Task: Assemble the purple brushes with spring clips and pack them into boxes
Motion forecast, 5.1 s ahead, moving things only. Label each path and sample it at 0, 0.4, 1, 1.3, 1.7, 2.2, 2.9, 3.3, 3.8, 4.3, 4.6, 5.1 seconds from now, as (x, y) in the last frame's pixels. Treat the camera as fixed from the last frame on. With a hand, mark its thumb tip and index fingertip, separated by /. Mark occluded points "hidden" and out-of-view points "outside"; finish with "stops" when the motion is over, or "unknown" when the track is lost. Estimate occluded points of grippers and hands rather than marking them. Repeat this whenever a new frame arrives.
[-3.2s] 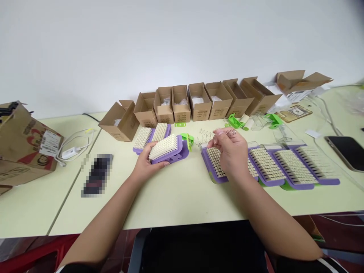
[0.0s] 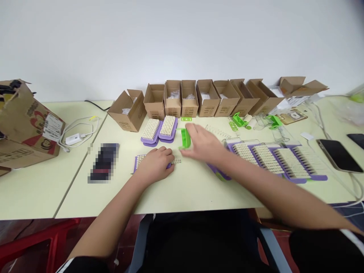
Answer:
purple brush with cream bristles: (149, 164) (150, 163) (150, 164) (149, 164) (149, 164) (162, 166) (167, 168) (167, 168) (167, 167) (166, 171) (168, 170) (170, 171)
green plastic end cap: (185, 138) (191, 159) (188, 164) (188, 164) (188, 164) (188, 166) (188, 169) (187, 169) (187, 169) (185, 172) (178, 161) (180, 159)
left hand: (173, 164)/(171, 165) (175, 164)/(175, 165) (178, 168)/(178, 167) (177, 168)/(177, 167) (178, 168)/(178, 167) (170, 161)/(176, 154) (158, 176)/(162, 159) (157, 177)/(160, 159) (161, 178)/(162, 158) (154, 178)/(160, 163) (154, 177)/(161, 162) (159, 178)/(162, 163)
right hand: (183, 149)/(185, 133) (190, 170)/(191, 149) (183, 175)/(184, 155) (183, 175)/(184, 155) (184, 176)/(183, 153) (182, 178)/(182, 155) (181, 183)/(181, 160) (179, 183)/(180, 161) (182, 181)/(181, 160) (181, 180)/(177, 160) (182, 176)/(176, 158) (185, 181)/(178, 158)

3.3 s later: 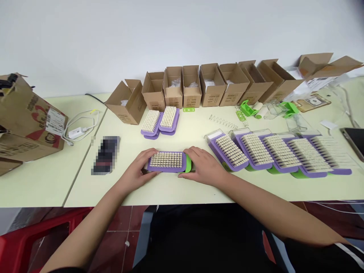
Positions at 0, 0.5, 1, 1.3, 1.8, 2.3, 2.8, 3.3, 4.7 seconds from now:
purple brush with cream bristles: (167, 162) (166, 161) (166, 165) (168, 164) (169, 164) (169, 171) (171, 170) (189, 147) (191, 131)
green plastic end cap: (188, 163) (187, 162) (186, 166) (178, 155) (180, 152) (181, 157) (182, 157) (208, 148) (211, 136)
left hand: (157, 171)/(159, 153) (161, 172)/(161, 151) (154, 172)/(159, 157) (155, 171)/(160, 156) (158, 172)/(160, 157) (155, 178)/(156, 174) (159, 177)/(159, 167) (184, 160)/(173, 140) (173, 134)/(176, 128)
right hand: (179, 177)/(181, 155) (183, 175)/(181, 154) (182, 174)/(176, 154) (183, 169)/(175, 151) (186, 175)/(177, 152) (189, 172)/(181, 154) (187, 180)/(179, 157) (203, 151)/(198, 136) (211, 138)/(206, 130)

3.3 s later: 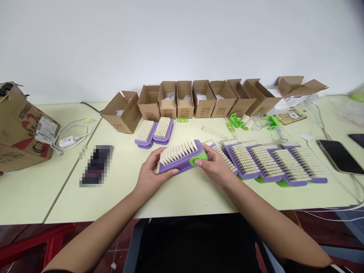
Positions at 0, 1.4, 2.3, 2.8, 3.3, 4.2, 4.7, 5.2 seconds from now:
purple brush with cream bristles: (181, 157) (184, 142) (166, 150) (175, 156) (182, 163) (177, 166) stops
green plastic end cap: (199, 159) (202, 147) (160, 166) (166, 171) (165, 171) hidden hidden hidden
clear plastic cover: (259, 123) (259, 123) (258, 124) (258, 124) (277, 94) (190, 139) (189, 139) (186, 140)
left hand: (177, 170)/(167, 150) (166, 144)/(170, 139) (151, 136)/(169, 137) (169, 146)/(178, 147) (174, 147)/(189, 154) (170, 148)/(188, 159) (170, 147)/(188, 157) (170, 146)/(186, 154)
right hand: (194, 161)/(191, 147) (201, 149)/(197, 141) (223, 128)/(224, 122) (253, 124)/(258, 129) (268, 104)/(282, 95) (192, 145)/(186, 131) (193, 145)/(185, 129) (192, 144)/(181, 129)

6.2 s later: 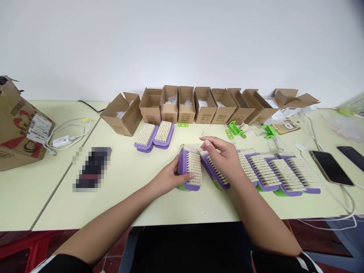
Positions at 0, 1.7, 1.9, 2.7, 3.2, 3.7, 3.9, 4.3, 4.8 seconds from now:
purple brush with cream bristles: (191, 168) (197, 173) stops
purple brush with cream bristles: (164, 133) (164, 133) (164, 133) (164, 143) (168, 150) (175, 145) (182, 151) (185, 155) (185, 155)
white roller with green ends: hidden hidden hidden (252, 124) (210, 139) (213, 136) (214, 134) (208, 139) (206, 141)
left hand: (194, 174)/(189, 154) (177, 158)/(182, 157) (175, 154)/(178, 155) (174, 154)/(164, 141) (169, 158)/(168, 138) (173, 155)/(174, 135) (178, 162)/(182, 142) (181, 166)/(186, 145) (182, 167)/(184, 142)
right hand: (205, 143)/(199, 143) (256, 119)/(257, 124) (254, 129)/(252, 129) (249, 128)/(259, 126) (209, 144)/(205, 138) (212, 141)/(211, 129) (214, 139)/(211, 127) (208, 140)/(205, 131) (206, 142)/(203, 135)

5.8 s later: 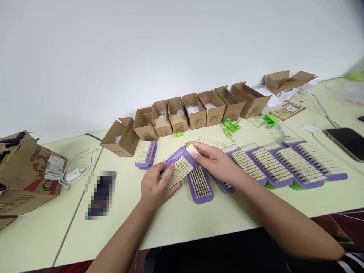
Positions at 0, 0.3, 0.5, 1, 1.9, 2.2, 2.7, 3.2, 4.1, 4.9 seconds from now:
purple brush with cream bristles: (179, 168) (179, 168) (179, 169) (179, 169) (176, 172) (164, 162) (159, 179) (166, 174) (172, 183) (172, 183)
white roller with green ends: (192, 150) (193, 151) (195, 152) (195, 153) (191, 155) (174, 142) (163, 161) hidden hidden hidden
flat green plastic clip: (179, 134) (179, 134) (179, 134) (179, 134) (179, 134) (179, 134) (179, 134) (179, 134) (179, 133) (171, 157)
metal coil spring: (212, 142) (212, 142) (212, 142) (212, 142) (212, 142) (212, 142) (212, 142) (212, 142) (200, 138) (181, 155)
left hand: (176, 177)/(175, 165) (178, 178)/(176, 167) (178, 179)/(175, 168) (176, 177)/(174, 167) (176, 187)/(169, 163) (167, 172)/(156, 155) (163, 186)/(149, 171) (173, 188)/(159, 171) (180, 144)/(182, 136) (173, 150)/(175, 149)
right hand: (192, 154)/(183, 143) (193, 154)/(183, 146) (193, 154)/(183, 148) (195, 157)/(184, 157) (193, 167)/(190, 152) (191, 165)/(184, 149) unknown

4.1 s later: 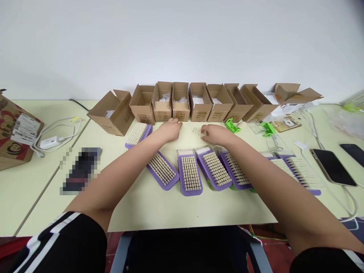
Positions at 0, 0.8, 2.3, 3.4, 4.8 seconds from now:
flat green plastic clip: (179, 122) (168, 145) (172, 149) (162, 158) (163, 162)
metal coil spring: (199, 132) (180, 145) (179, 158) (180, 155) (177, 158)
left hand: (177, 134)/(181, 126) (173, 137)/(175, 137) (174, 150)/(181, 151) (177, 153)/(184, 148) (172, 162)/(169, 167)
right hand: (203, 138)/(203, 133) (182, 149)/(176, 139) (174, 163)/(175, 163) (176, 159)/(174, 154) (177, 161)/(180, 156)

